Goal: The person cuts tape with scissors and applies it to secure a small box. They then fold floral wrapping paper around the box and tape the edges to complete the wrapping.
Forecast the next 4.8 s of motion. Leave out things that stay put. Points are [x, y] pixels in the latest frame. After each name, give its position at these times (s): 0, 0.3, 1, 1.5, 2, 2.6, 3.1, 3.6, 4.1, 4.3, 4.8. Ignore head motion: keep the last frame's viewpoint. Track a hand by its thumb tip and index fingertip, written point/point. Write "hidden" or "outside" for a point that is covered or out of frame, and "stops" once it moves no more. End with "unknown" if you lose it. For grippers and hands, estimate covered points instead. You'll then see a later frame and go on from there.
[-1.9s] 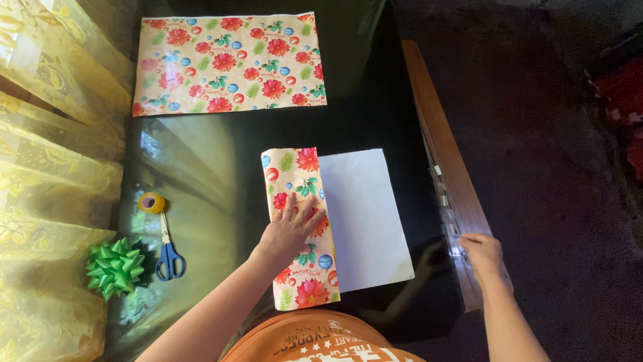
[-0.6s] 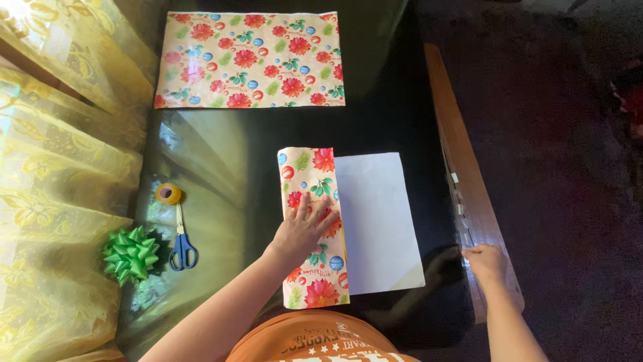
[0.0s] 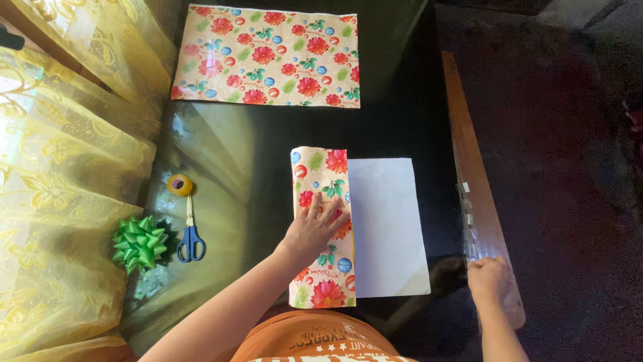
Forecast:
piece of clear tape: [471, 264] [484, 256] [358, 198] [352, 198] stops
right hand: [471, 263]/[474, 263] [487, 258]/[491, 258] [363, 194]/[361, 196] [353, 193]/[354, 196] [348, 192]/[353, 198] [346, 192]/[353, 198] [345, 192]/[352, 199] [346, 193]/[352, 199] [363, 191]/[362, 190] [365, 209]/[364, 184] [351, 225]/[348, 188]

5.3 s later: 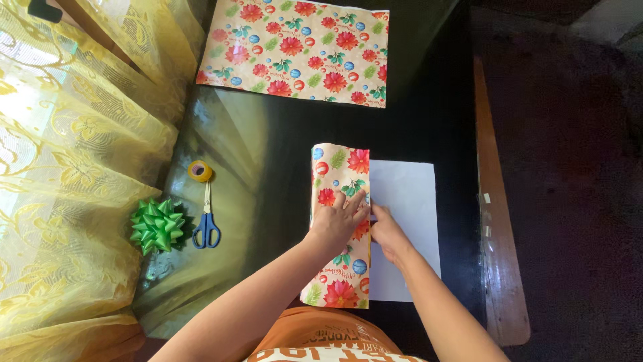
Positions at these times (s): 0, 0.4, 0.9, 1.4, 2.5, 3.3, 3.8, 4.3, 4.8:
left hand: [340, 254]/[367, 205] [342, 256]/[368, 206] [341, 257]/[365, 207] [343, 256]/[363, 203] [344, 255]/[361, 216] [344, 250]/[361, 218] [347, 263]/[361, 225] [349, 265]/[361, 226] [349, 268]/[361, 228]
right hand: [371, 231]/[363, 197] [382, 227]/[371, 188] [376, 220]/[362, 186] [383, 221]/[381, 199] [375, 228]/[370, 189] [371, 221]/[364, 221] [375, 221]/[366, 219] [374, 222]/[370, 211] [381, 218]/[368, 186]

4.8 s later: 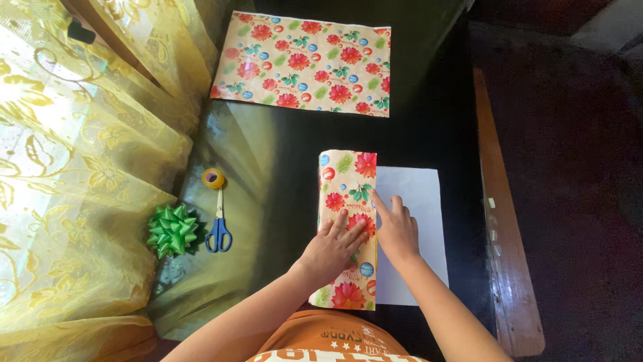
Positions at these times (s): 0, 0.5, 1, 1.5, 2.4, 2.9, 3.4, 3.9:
right hand: [386, 222]/[373, 191] [387, 224]/[372, 192] [385, 225]/[371, 191] [397, 237]/[388, 201] [375, 257]/[369, 225] [404, 251]/[405, 242] [483, 260]/[487, 254] [486, 261]/[492, 261]

